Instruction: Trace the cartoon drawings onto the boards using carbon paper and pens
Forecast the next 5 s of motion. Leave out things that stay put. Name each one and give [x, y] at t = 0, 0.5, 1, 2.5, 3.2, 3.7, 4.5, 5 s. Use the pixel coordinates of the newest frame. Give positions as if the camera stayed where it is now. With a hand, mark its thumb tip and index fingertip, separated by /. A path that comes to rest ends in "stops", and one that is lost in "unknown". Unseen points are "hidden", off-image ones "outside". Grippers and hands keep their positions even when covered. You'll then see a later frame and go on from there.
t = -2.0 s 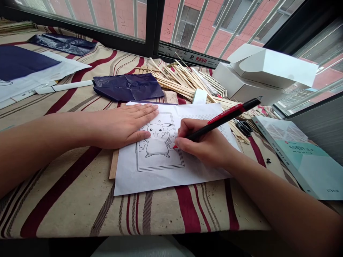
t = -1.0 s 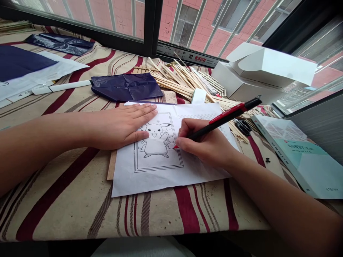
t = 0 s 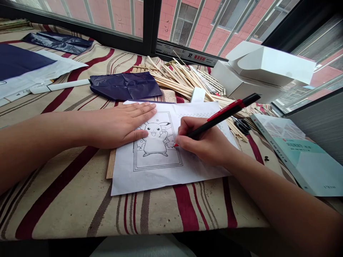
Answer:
red and black pen: [219, 118] [219, 118] [219, 115] [215, 119] [210, 120] [211, 120] [209, 124] [209, 124]
right hand: [176, 141]/[187, 142] [176, 140]/[186, 141] [176, 136]/[186, 138] [167, 132]/[180, 132] [165, 133]/[177, 136] [168, 134]/[179, 138] [165, 137]/[177, 140] [165, 137]/[177, 140]

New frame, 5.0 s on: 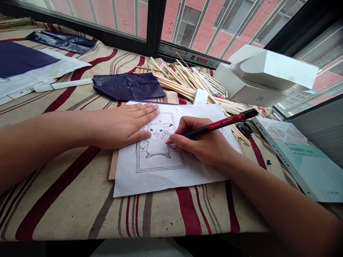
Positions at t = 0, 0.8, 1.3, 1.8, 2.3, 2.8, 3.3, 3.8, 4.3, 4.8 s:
red and black pen: [213, 126] [216, 127] [217, 125] [215, 127] [218, 126] [218, 125] stops

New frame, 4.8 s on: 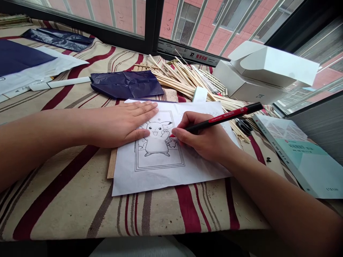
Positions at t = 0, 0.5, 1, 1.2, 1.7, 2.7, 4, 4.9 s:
red and black pen: [217, 120] [220, 117] [223, 117] [220, 121] [221, 119] [224, 119] [222, 117] [200, 194]
white paper with cartoon drawings: [177, 143] [177, 143] [177, 143] [177, 143] [177, 143] [177, 143] [177, 143] [178, 135]
right hand: [169, 133]/[181, 136] [174, 130]/[186, 134] [176, 128]/[188, 133] [173, 131]/[186, 134] [175, 130]/[186, 134] [176, 130]/[189, 133] [173, 134]/[184, 133] [177, 178]/[168, 166]

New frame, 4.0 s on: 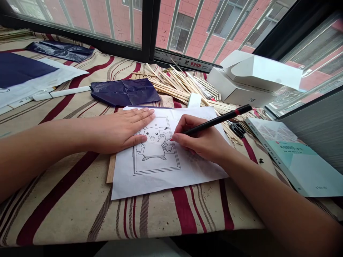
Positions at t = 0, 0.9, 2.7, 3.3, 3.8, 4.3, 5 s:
red and black pen: [212, 123] [194, 195] [237, 105] [209, 97] [116, 87] [103, 98] [103, 98]
white paper with cartoon drawings: [173, 147] [174, 139] [236, 71] [226, 86] stops
flat dark blue carbon paper sheet: hidden [143, 107] hidden [35, 79] stops
wooden board: [111, 168] [111, 168] [111, 168] [111, 168] [111, 168] [111, 168] [161, 149]
slim black pen: hidden hidden [223, 139] [223, 139] [223, 139] [225, 137] [282, 100]
right hand: [169, 139]/[179, 137] [173, 181]/[165, 169] [228, 95]/[230, 97] [201, 87]/[192, 66] [214, 112]/[208, 113] [212, 126]/[208, 127] [226, 98]/[224, 112]

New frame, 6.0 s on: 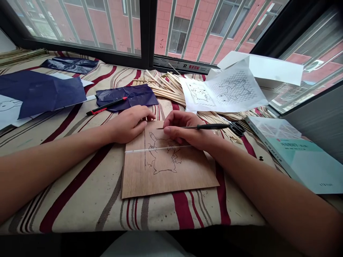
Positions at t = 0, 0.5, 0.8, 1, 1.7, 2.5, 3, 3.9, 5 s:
wooden board: [166, 156] [166, 156] [164, 153] [163, 152] [170, 128] [168, 128] [169, 131] stops
slim black pen: [195, 127] [184, 116] [184, 198] [182, 191] [199, 137] [175, 104] [182, 97] [178, 92] [176, 94]
left hand: [146, 123]/[153, 122] [144, 123]/[152, 121] [142, 122]/[149, 120] [140, 119]/[148, 118] [156, 178]/[147, 174] [167, 214]/[168, 219] unknown
right hand: [160, 134]/[168, 130] [159, 128]/[159, 133] [153, 204]/[165, 190] [149, 197]/[159, 185] [167, 126]/[171, 129] [162, 103]/[159, 106] [163, 90]/[157, 98] [154, 106]/[163, 107] [153, 109]/[162, 111]

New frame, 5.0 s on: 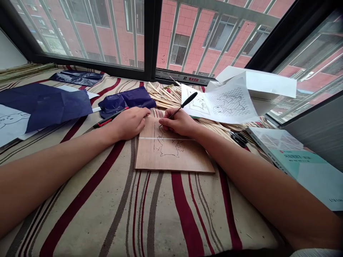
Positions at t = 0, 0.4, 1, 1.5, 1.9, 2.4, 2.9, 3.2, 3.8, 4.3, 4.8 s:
left hand: [145, 120]/[150, 115] [141, 117]/[149, 116] [148, 126]/[157, 120] [147, 126]/[156, 120] [147, 126]/[156, 120] [147, 125]/[156, 121] [148, 126]/[156, 122] [148, 126]/[156, 123] [148, 126]/[156, 124] stops

